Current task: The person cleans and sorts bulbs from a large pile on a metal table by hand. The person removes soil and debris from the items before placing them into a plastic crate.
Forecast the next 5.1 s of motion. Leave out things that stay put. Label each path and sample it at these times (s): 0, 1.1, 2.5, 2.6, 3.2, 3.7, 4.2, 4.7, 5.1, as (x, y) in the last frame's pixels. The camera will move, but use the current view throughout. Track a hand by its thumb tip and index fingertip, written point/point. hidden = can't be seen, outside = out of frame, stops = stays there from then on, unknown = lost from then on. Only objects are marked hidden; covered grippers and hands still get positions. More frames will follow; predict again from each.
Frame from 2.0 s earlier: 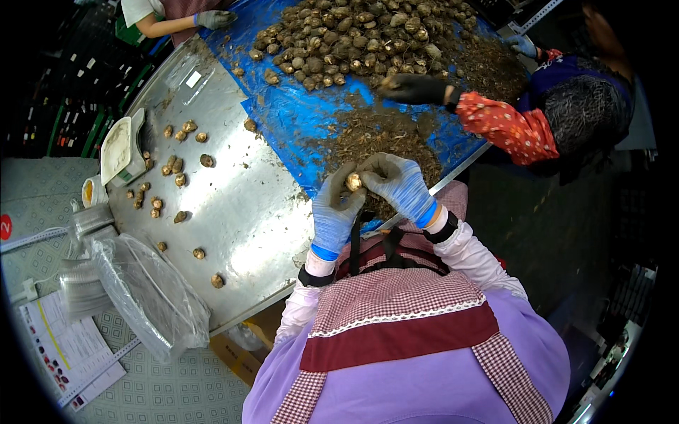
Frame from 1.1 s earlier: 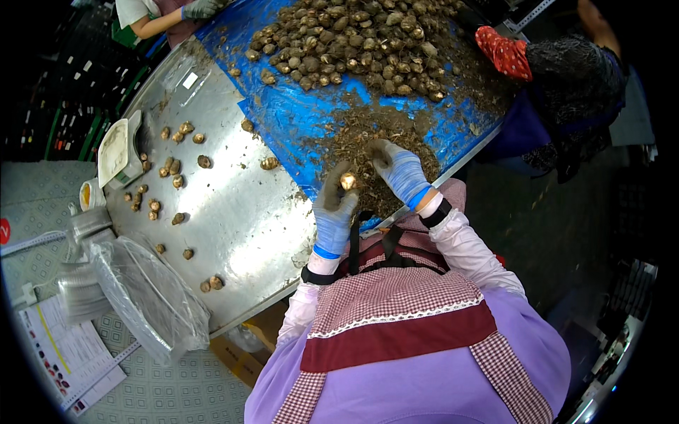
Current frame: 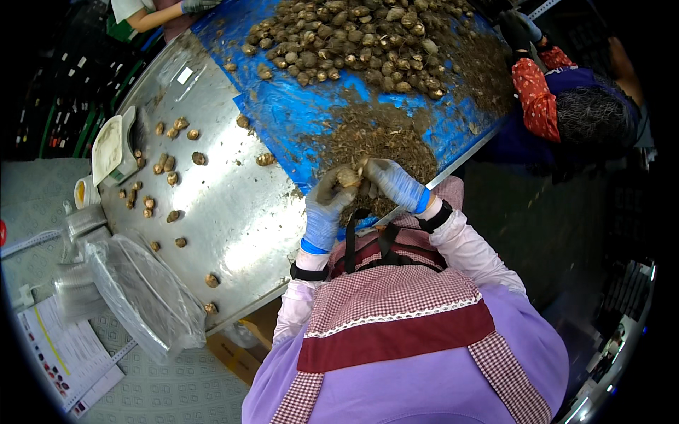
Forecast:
small brown taro bulb: (348, 177) (344, 184) (332, 176) (332, 175) (333, 175) (338, 182) (344, 190) (334, 188) (220, 191)
left hand: (355, 191)/(346, 168) (333, 180)/(342, 183) (344, 185)/(328, 177) (344, 185)/(327, 176) (347, 186)/(327, 158) (349, 193)/(333, 165) (349, 196)/(345, 168) (321, 183)/(338, 178) (173, 200)/(177, 194)
right hand: (362, 166)/(357, 177) (350, 172)/(354, 180) (352, 172)/(344, 165) (352, 170)/(345, 163) (347, 184)/(343, 174) (364, 162)/(355, 153) (360, 152)/(354, 147) (339, 159)/(340, 155) (347, 88)/(355, 82)

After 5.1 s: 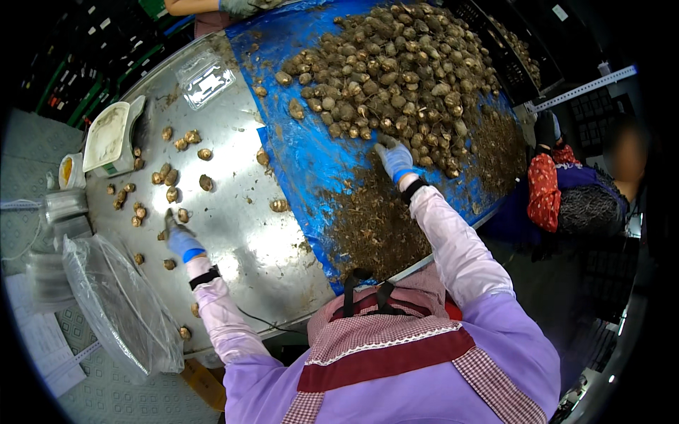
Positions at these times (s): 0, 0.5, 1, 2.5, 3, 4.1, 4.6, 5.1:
small brown taro bulb: (232, 231) (141, 206) stops
small brown taro bulb: (384, 140) (352, 179) (364, 234) (364, 228) (365, 227) (363, 228) (361, 230) (367, 238)
left hand: (168, 218)/(172, 212) (315, 208)/(304, 188) (365, 237)/(371, 222) (376, 251)/(365, 222) (381, 254)/(370, 222) (374, 249)/(367, 220) (381, 253)/(366, 221) (378, 257)/(370, 230)
right hand: (371, 146)/(378, 140) (358, 172)/(358, 184) (377, 229)/(371, 231) (389, 231)/(391, 223) (394, 219)/(392, 212) (389, 228)/(380, 226) (394, 219)/(389, 216) (386, 232)/(375, 234)

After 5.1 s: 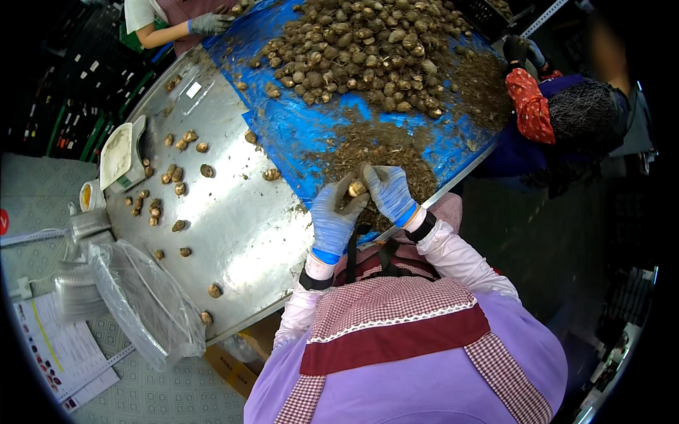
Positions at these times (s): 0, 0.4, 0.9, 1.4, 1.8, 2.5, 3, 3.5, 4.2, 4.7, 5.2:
small brown taro bulb: (358, 188) (354, 186) (349, 187) (353, 187) (341, 191) (162, 209) stops
orange-brown taro bulb: hidden hidden hidden hidden hidden (390, 112) (340, 162) (350, 181) (344, 189) stops
left hand: (363, 198)/(349, 172) (353, 197)/(342, 172) (354, 200)/(335, 174) (349, 189)/(329, 166) (335, 183)/(316, 163) (280, 177)/(269, 166) (336, 171)/(328, 159) (362, 195)/(343, 162) (359, 199)/(339, 171) (360, 203)/(341, 169) (352, 204)/(340, 177)
right hand: (361, 168)/(358, 177) (350, 182)/(347, 179) (362, 161)/(348, 171) (352, 157)/(347, 169) (335, 167)/(339, 166) (385, 123)/(393, 106) (352, 164)/(347, 151) (360, 166)/(357, 179) (354, 171)/(357, 184) (349, 175)/(349, 179) (360, 162)/(362, 166)

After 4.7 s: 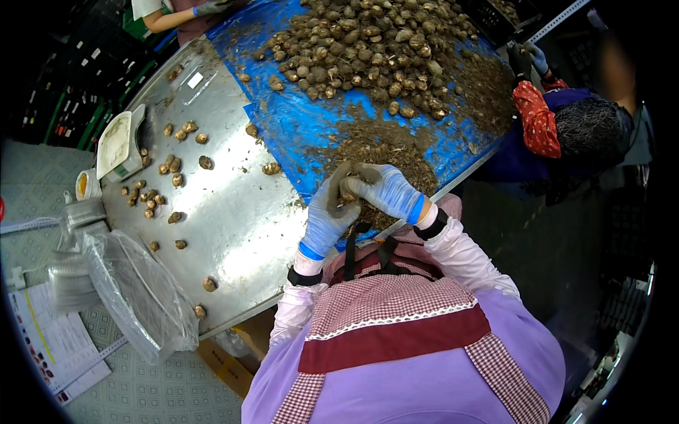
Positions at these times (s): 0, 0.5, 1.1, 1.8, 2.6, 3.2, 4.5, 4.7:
left hand: (363, 202)/(345, 167) (355, 203)/(344, 175) (343, 190)/(338, 169) (340, 191)/(343, 171) (348, 191)/(336, 169) (339, 199)/(339, 167) (348, 195)/(324, 160) (352, 198)/(328, 160)
right hand: (353, 173)/(352, 177) (365, 161)/(366, 165) (365, 167)/(364, 166) (365, 160)/(357, 164) (361, 171)/(358, 169) (365, 158)/(364, 150) (352, 180)/(346, 165) (354, 180)/(350, 169)

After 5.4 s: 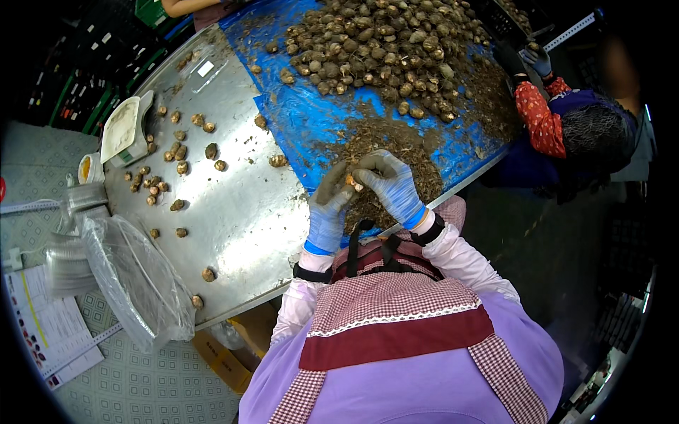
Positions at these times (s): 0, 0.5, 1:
left hand: (349, 190)/(340, 164) (360, 191)/(343, 162) (324, 178)/(338, 163)
right hand: (359, 176)/(358, 166) (367, 166)/(363, 159) (362, 170)/(360, 142)

